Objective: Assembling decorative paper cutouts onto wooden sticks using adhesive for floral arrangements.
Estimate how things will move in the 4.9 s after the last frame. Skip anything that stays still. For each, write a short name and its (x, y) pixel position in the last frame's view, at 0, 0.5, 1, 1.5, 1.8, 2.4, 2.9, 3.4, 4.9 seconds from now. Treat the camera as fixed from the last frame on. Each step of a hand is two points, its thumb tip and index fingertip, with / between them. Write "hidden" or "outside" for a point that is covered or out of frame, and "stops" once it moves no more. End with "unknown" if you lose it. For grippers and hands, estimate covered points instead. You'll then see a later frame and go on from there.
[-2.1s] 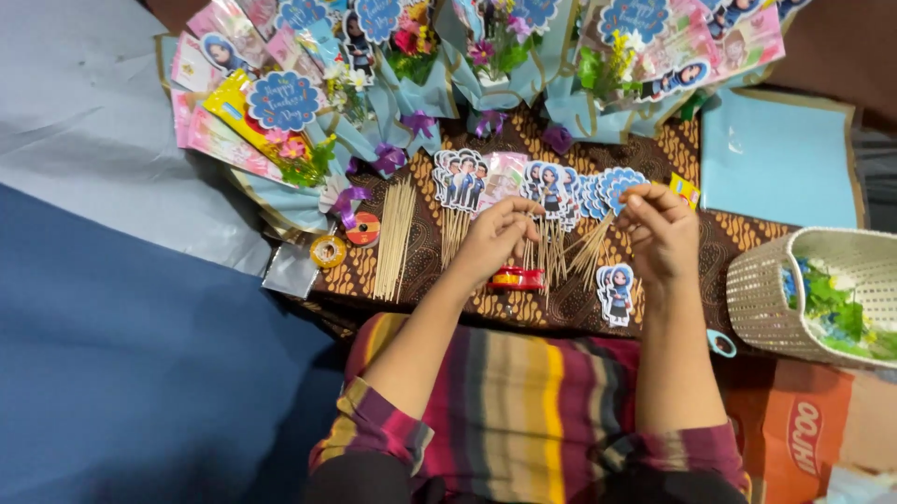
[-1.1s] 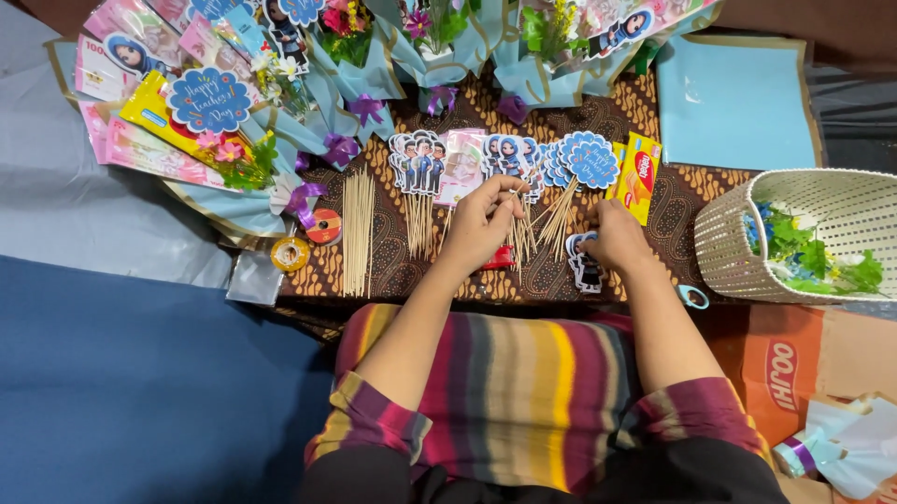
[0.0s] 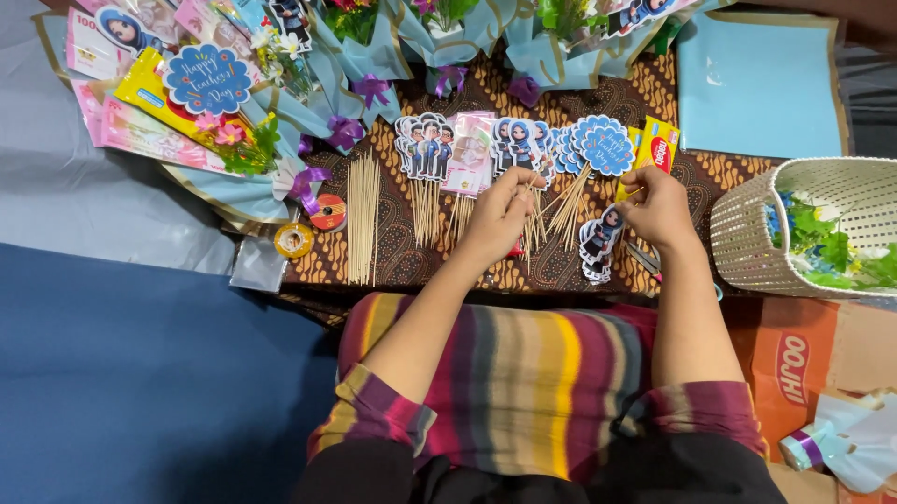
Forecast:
paper cutout of a girl in a blue hijab: (601, 235) (590, 213) (586, 219) (591, 224) (592, 226) (593, 209) (600, 194) (574, 177) (574, 185)
thin wooden skewer: hidden (549, 229) hidden hidden hidden (539, 250) (550, 217) stops
left hand: (520, 198)/(543, 188) (593, 233)/(586, 210) (584, 238)/(569, 208) (586, 242)/(570, 212) (582, 240)/(571, 209) (586, 217)/(585, 195) (543, 191)/(567, 180) (557, 185)/(560, 222) (563, 189)/(570, 182)
right hand: (624, 208)/(628, 184) (609, 190)/(628, 161) (602, 195)/(617, 166) (611, 202)/(618, 167) (617, 203)/(628, 167) (630, 169)/(645, 151) (603, 177)/(632, 137) (579, 160)/(614, 122) (580, 159)/(615, 125)

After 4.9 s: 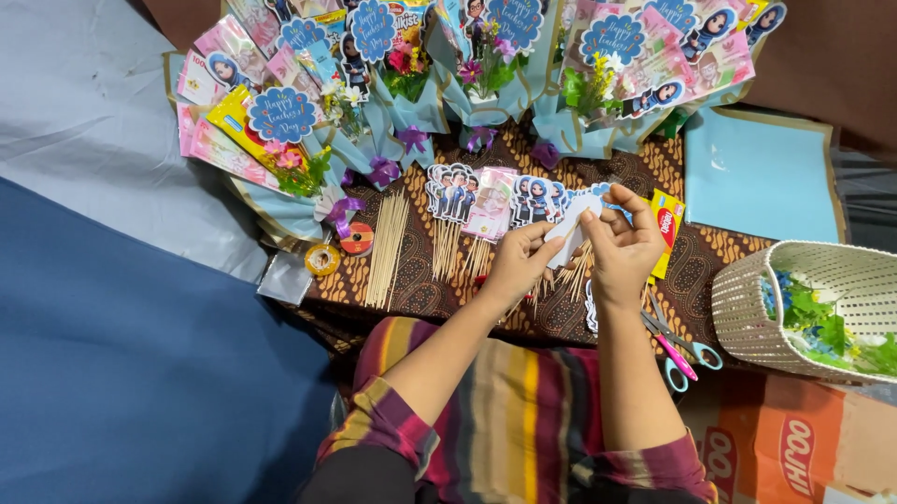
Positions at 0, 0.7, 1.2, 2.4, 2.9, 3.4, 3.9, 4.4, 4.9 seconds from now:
right hand: (583, 214)/(616, 189) (609, 204)/(619, 193) (588, 220)/(586, 219) (581, 226)/(580, 227) (581, 222)/(579, 225) (579, 221)/(581, 223) (584, 223)/(605, 208) (583, 223)/(587, 211) (577, 220)/(574, 232)

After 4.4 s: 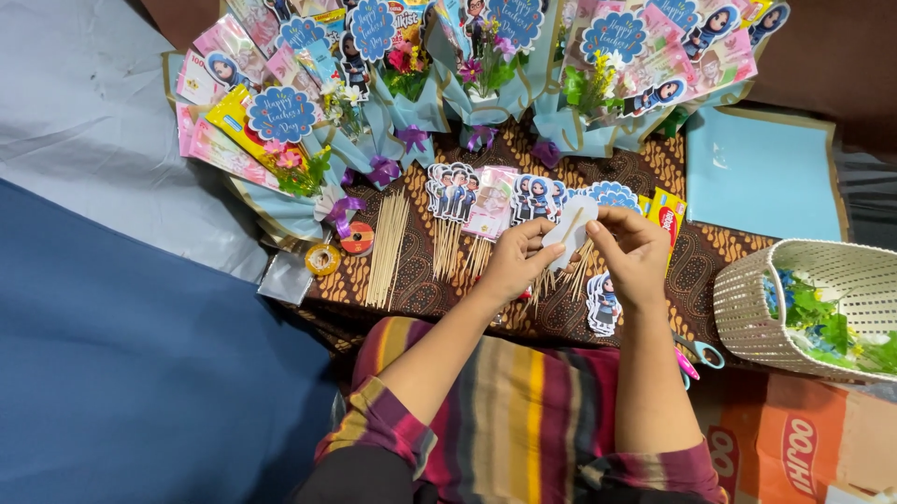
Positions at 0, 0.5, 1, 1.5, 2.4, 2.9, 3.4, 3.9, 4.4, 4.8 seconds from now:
paper cutout of a girl in a blue hijab: (570, 231) (566, 234) (546, 245) (546, 242) (539, 226) (544, 225) (539, 221) (551, 236) (554, 239) (563, 230)
thin wooden skewer: (548, 260) (551, 266) (536, 283) (536, 288) (541, 264) (548, 263) (538, 258) (548, 278) (539, 291) (549, 268)
left hand: (571, 246)/(574, 239) (570, 245)/(567, 238) (539, 223)/(541, 225) (546, 227)/(553, 224) (532, 207)/(535, 208) (535, 205)/(538, 204) (529, 200)/(533, 201) (550, 218)/(552, 218) (552, 219)/(555, 233) (562, 224)/(560, 222)
right hand: (585, 222)/(589, 211) (578, 219)/(576, 231) (550, 229)/(550, 243) (560, 224)/(554, 243) unknown

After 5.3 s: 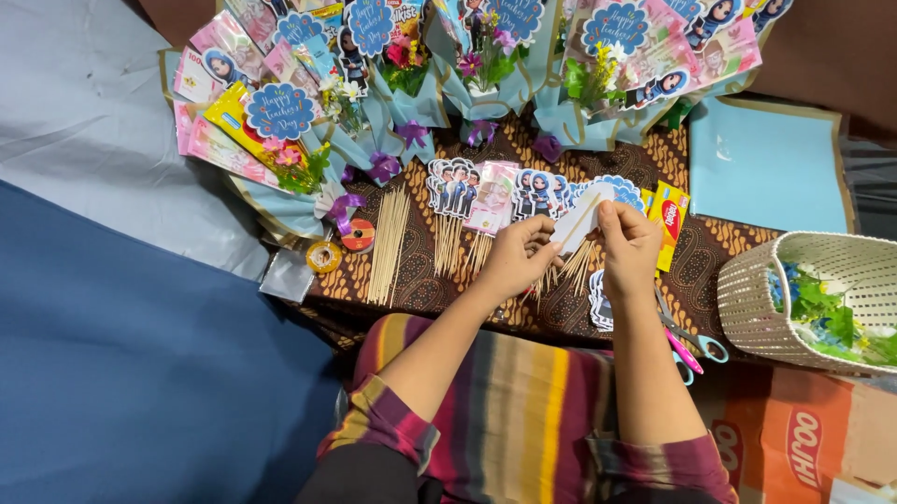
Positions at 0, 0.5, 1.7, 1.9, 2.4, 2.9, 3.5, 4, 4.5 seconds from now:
paper cutout of a girl in a blue hijab: (580, 218) (555, 190) (515, 255) (516, 255) (517, 255) (517, 256) (541, 215) (563, 223) (560, 221)
thin wooden skewer: (556, 252) (538, 222) (484, 262) (485, 262) (485, 263) (486, 264) (517, 242) (539, 249) (535, 247)
red tape dispenser: (505, 279) (505, 279) (503, 287) (508, 289) (506, 288) (505, 287) (492, 296) stops
left hand: (559, 244)/(565, 234) (533, 225)/(554, 221) (494, 285)/(494, 262) (499, 289)/(494, 262) (500, 291)/(495, 264) (500, 289)/(494, 266) (514, 241)/(527, 218) (545, 249)/(553, 224) (540, 248)/(550, 228)
right hand: (606, 204)/(594, 209) (599, 212)/(590, 208) (528, 288)/(527, 289) (536, 287)/(537, 288) (543, 286)/(545, 283) (538, 285)/(543, 282) (557, 247)/(556, 239) (569, 229)/(568, 226) (562, 231)/(562, 227)

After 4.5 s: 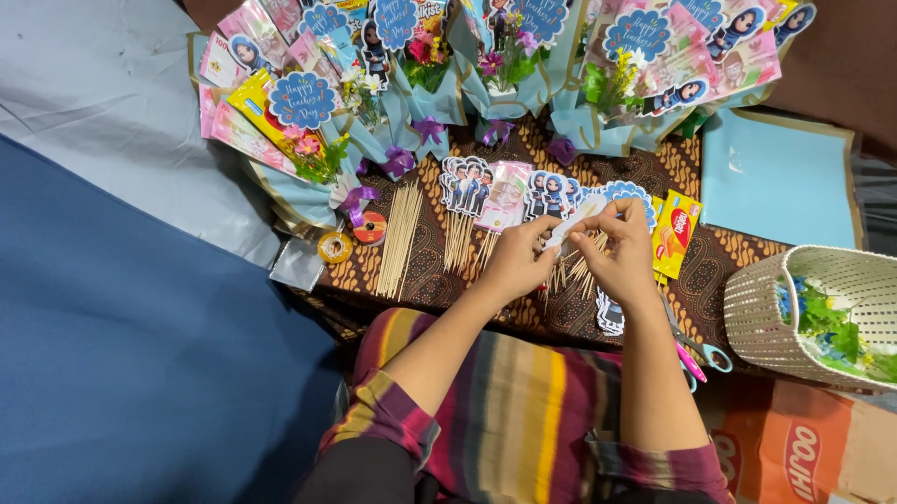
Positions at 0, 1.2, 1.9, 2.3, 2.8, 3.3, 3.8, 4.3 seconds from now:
paper cutout of a girl in a blue hijab: (573, 223) (579, 207) (588, 213) (584, 215) (559, 200) (506, 183) (554, 189) (548, 197)
thin wooden skewer: (547, 248) (570, 243) (583, 248) (573, 248) (544, 236) (510, 216) (562, 234) (547, 247)
left hand: (552, 249)/(563, 229) (571, 233)/(573, 221) (577, 228)/(574, 234) (577, 229)/(571, 244) (548, 212)/(552, 227) (504, 196)/(513, 206) (480, 193)/(473, 177) (491, 194)/(481, 177)
right hand: (574, 233)/(575, 229) (579, 216)/(577, 228) (594, 225)/(584, 241) (595, 222)/(582, 243) (567, 215)/(564, 226) (521, 249)/(525, 252) (569, 256)/(573, 257) (553, 254)/(560, 261)

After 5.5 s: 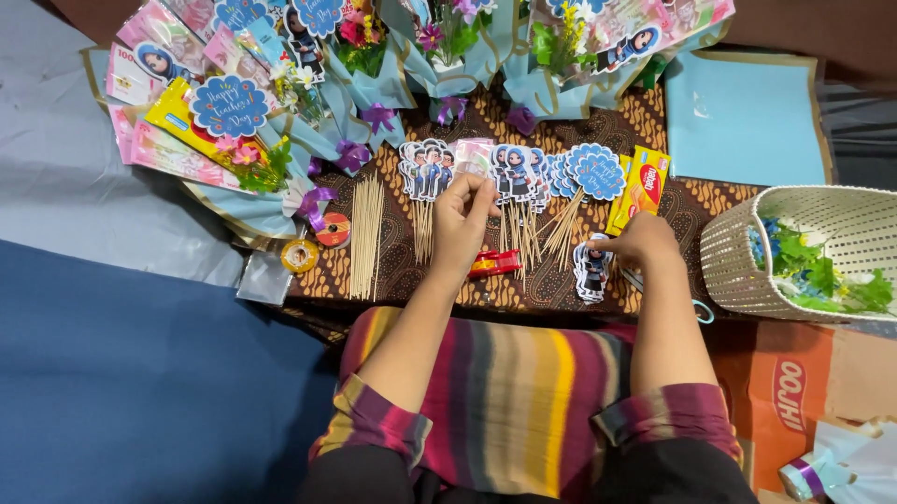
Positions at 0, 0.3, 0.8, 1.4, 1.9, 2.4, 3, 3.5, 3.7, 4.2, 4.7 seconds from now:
paper cutout of a girl in a blue hijab: (594, 266) (588, 266) (592, 253) (524, 227) (512, 224) (506, 239) (468, 226) (489, 238) (489, 241) (486, 248) (484, 248)
left hand: (490, 180)/(498, 199) (488, 180)/(496, 196) (490, 181)/(497, 196) (534, 220)/(530, 221) (478, 234)/(465, 224) (426, 244)/(420, 237) (471, 245)/(479, 240) (491, 271)/(486, 249) (486, 261)/(485, 250) (484, 246)/(488, 252) (485, 246)/(488, 253)
right hand: (591, 248)/(622, 252) (576, 248)/(610, 247) (591, 225)/(620, 237) (546, 193)/(558, 194) (546, 190)/(542, 179) (525, 201)/(522, 185) (524, 244)/(521, 242) (513, 261)/(511, 259) (513, 264)/(512, 260) (523, 263)/(529, 260) (527, 261)/(525, 258)

